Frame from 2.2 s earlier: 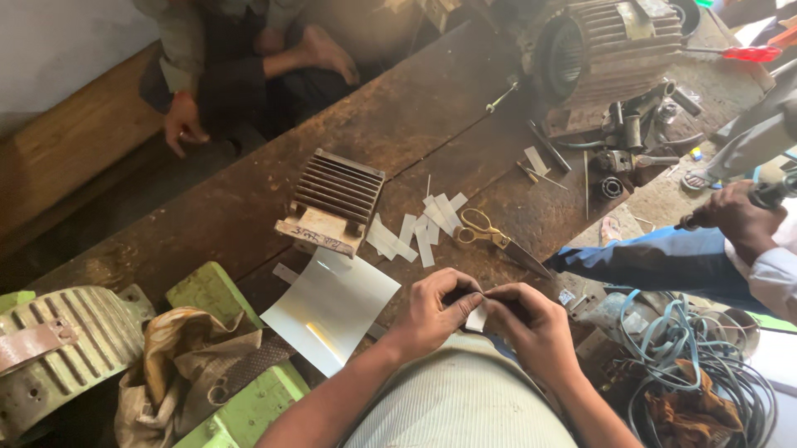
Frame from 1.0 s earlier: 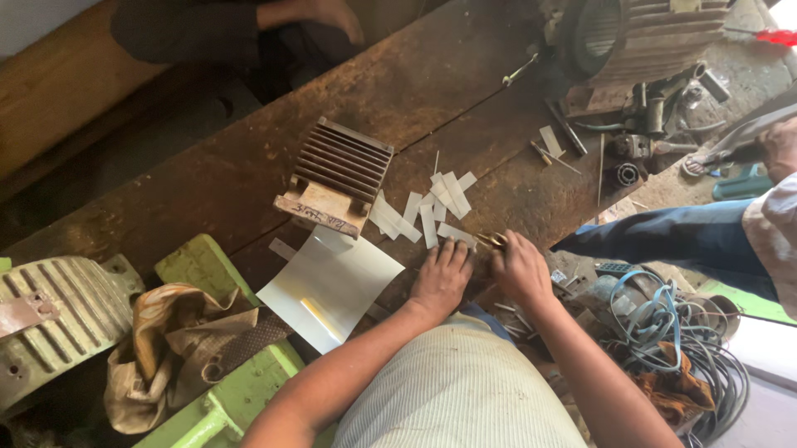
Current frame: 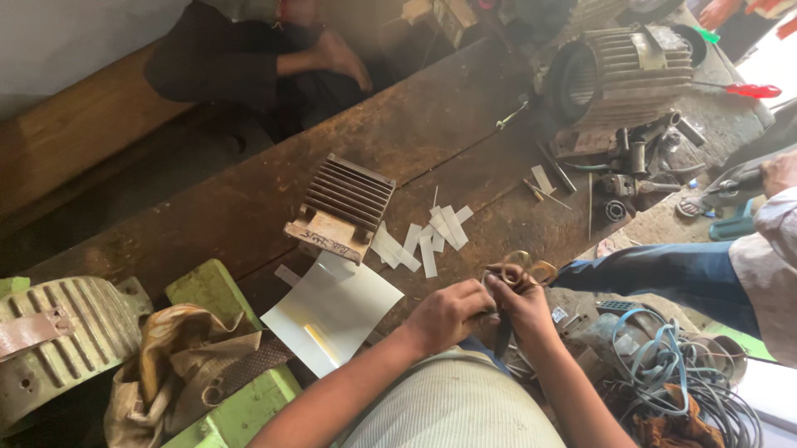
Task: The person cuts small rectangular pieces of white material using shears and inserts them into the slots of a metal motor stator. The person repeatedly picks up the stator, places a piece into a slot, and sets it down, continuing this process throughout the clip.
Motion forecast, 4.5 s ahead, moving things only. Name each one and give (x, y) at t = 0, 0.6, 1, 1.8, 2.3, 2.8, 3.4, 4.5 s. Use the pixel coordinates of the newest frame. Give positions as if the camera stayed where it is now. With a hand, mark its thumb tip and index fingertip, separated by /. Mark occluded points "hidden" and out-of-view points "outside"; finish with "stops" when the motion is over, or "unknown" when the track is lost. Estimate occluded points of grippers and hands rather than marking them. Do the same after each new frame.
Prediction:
small finned metal motor stator: (342, 208) (342, 208) (342, 208) (342, 208) (342, 208) (342, 208) (338, 212) (331, 219)
brass-handled shears: (513, 291) (516, 274) (507, 291) (506, 243) (509, 249) stops
small white insulation strip: (489, 294) (464, 275) (450, 264) (435, 261) (394, 278) (348, 250) (354, 256) hidden
left hand: (489, 316)/(488, 301) (483, 259)/(480, 256) (460, 300)/(462, 284) (465, 276)/(472, 269) (387, 278)/(386, 274) (310, 308)/(304, 302) (252, 263)/(256, 256) (250, 228)/(273, 235)
right hand: (495, 279)/(492, 273) (502, 256)/(515, 258) (494, 281)/(492, 266) (500, 242)/(510, 222) (405, 295)/(398, 270) (346, 248)/(347, 248) (359, 258)/(364, 254) (355, 247)/(358, 227)

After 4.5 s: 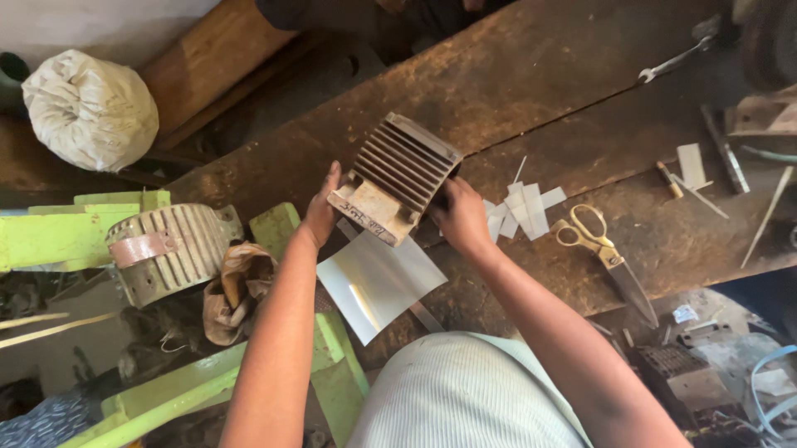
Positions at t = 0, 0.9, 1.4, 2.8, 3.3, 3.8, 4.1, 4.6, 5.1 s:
small finned metal motor stator: (397, 178) (423, 136) (429, 108) (407, 192) stops
small white insulation strip: hidden (505, 273) (511, 284) (543, 360) (539, 370) (521, 361) (508, 357) (508, 352) (503, 363)
left hand: (331, 170)/(357, 175) (463, 106)/(399, 43) (447, 160)/(419, 72) (537, 332)/(537, 316) (534, 327)/(537, 318) (528, 338)/(525, 325) (521, 348)/(524, 320) (514, 336)/(521, 322) (512, 333)/(520, 325)
right hand: (429, 206)/(436, 183) (505, 307)/(511, 284) (507, 319)/(506, 286) (559, 333)/(562, 317) (547, 339)/(558, 330) (547, 334)/(553, 321) (550, 333)/(555, 325) (548, 343)/(549, 326) (529, 350)/(530, 332)

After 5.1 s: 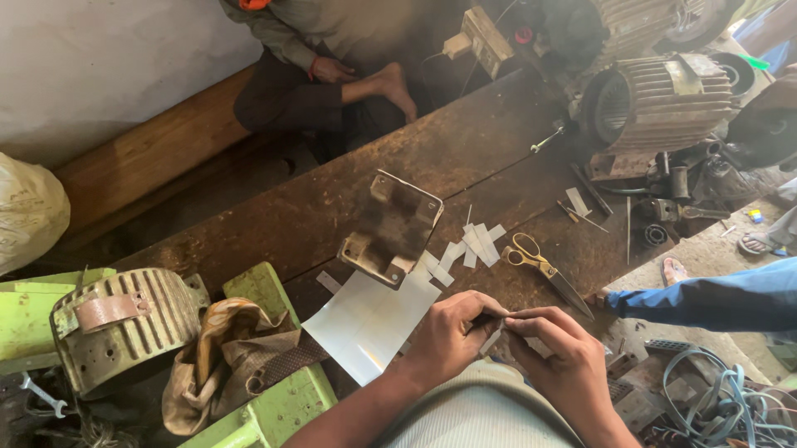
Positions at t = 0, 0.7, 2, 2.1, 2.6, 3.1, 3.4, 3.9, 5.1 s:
brass-handled shears: (547, 269) (547, 269) (530, 317) (533, 320) (540, 313) (551, 299) (532, 305) (538, 285) (540, 268)
small white insulation strip: (507, 317) (523, 321) (481, 288) (479, 288) (517, 308) (494, 288) (483, 278) (483, 278) hidden
left hand: (497, 323)/(501, 314) (518, 321)/(515, 314) (483, 324)/(491, 305) (484, 325)/(491, 308) (516, 329)/(515, 319) (517, 269)/(512, 269) (493, 313)/(495, 299) (494, 310)/(498, 299) (395, 331)/(391, 328)
right hand: (510, 338)/(508, 321) (530, 333)/(530, 323) (517, 315)/(517, 293) (520, 315)/(516, 297) (523, 304)/(516, 298) (528, 286)/(538, 290) (518, 299)/(525, 284) (521, 279)/(526, 263) (404, 265)/(406, 258)

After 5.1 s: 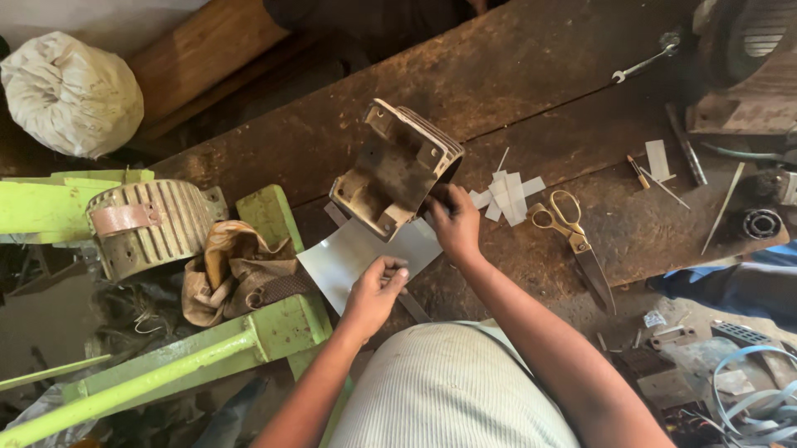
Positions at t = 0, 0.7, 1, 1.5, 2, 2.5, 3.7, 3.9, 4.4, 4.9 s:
small white insulation strip: hidden hidden hidden hidden (471, 210) (476, 213) (487, 284) (484, 283) (500, 277) (503, 290)
left hand: (406, 271)/(405, 267) (330, 227)/(330, 223) (329, 150)/(353, 161) (351, 161)/(367, 169) (348, 148)/(369, 162) (392, 261)/(397, 270) (480, 288)/(486, 278) (480, 286)/(482, 277) (490, 283)/(495, 272) (489, 297)/(489, 287)
right hand: (431, 202)/(435, 194) (428, 207)/(437, 196) (428, 204)/(440, 197) (434, 203)/(440, 187) (467, 253)/(461, 232) (467, 257)/(460, 227) (494, 304)/(495, 287) (488, 308)/(487, 287) (503, 290)/(508, 279) (509, 301)/(515, 292)

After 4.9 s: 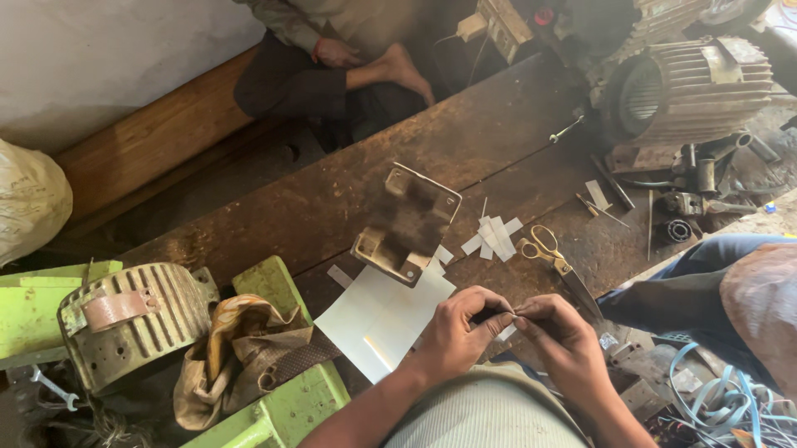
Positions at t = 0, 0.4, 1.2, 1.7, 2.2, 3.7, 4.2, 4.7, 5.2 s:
brass-handled shears: (562, 265) (562, 265) (562, 265) (562, 265) (552, 264) (565, 313) (558, 295) (543, 305) (543, 284)
small white insulation strip: (514, 314) (498, 316) (510, 303) (518, 319) (485, 274) (513, 288) (497, 284) (483, 281) (475, 277)
left hand: (509, 319)/(505, 312) (498, 321)/(493, 289) (509, 308)/(511, 303) (521, 310)/(517, 306) (507, 303)/(504, 302) (519, 298)/(511, 291) (505, 272)/(505, 271) (491, 311)/(497, 294) (495, 302)/(499, 295)
right hand: (518, 325)/(520, 316) (527, 315)/(526, 301) (516, 312)/(518, 306) (532, 318)/(527, 311) (543, 261)/(550, 233) (524, 295)/(530, 289) (532, 278)/(547, 274) (521, 295)/(520, 285) (523, 277)/(523, 266)

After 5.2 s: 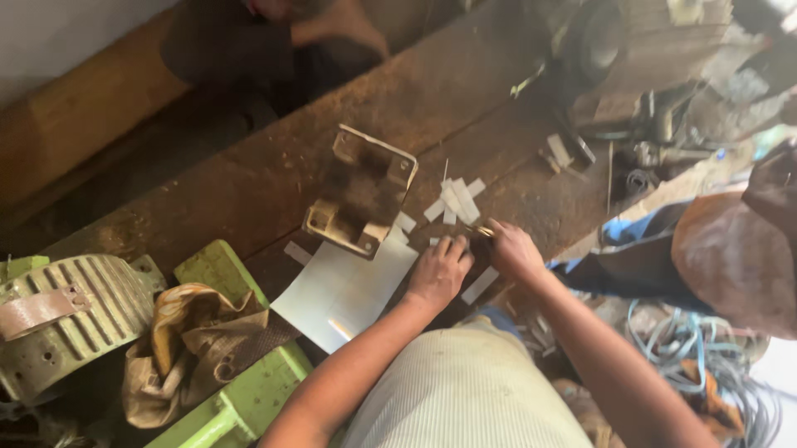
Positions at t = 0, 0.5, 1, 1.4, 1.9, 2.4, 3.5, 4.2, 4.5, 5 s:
small finned metal motor stator: (361, 192) (361, 192) (361, 192) (361, 192) (361, 192) (361, 192) (349, 201) (344, 192) (344, 190) (357, 186)
brass-handled shears: (508, 244) (508, 223) stops
small white insulation strip: (441, 241) (455, 236) (393, 219) (391, 224) (390, 223) hidden hidden hidden hidden hidden
small white insulation strip: (479, 285) (479, 285) (479, 285) (479, 285) (479, 285) (479, 285) (479, 285) (472, 287) (468, 288) (502, 257)
left hand: (462, 265)/(466, 259) (446, 240)/(445, 228) (390, 287)/(375, 276) (365, 310)/(351, 301) (370, 306)/(357, 297) (272, 252)/(270, 255) (294, 190)/(310, 202) (297, 180)/(309, 184) (303, 172)/(322, 180) (410, 251)/(398, 244)
right hand: (489, 238)/(488, 227) (460, 262)/(463, 232) (390, 222)/(393, 210) (382, 220)/(384, 211) (385, 226)/(390, 212) (383, 228)/(391, 217) (388, 237)/(378, 222) (474, 314)/(462, 283) (480, 311)/(458, 292) (487, 264)/(485, 243)

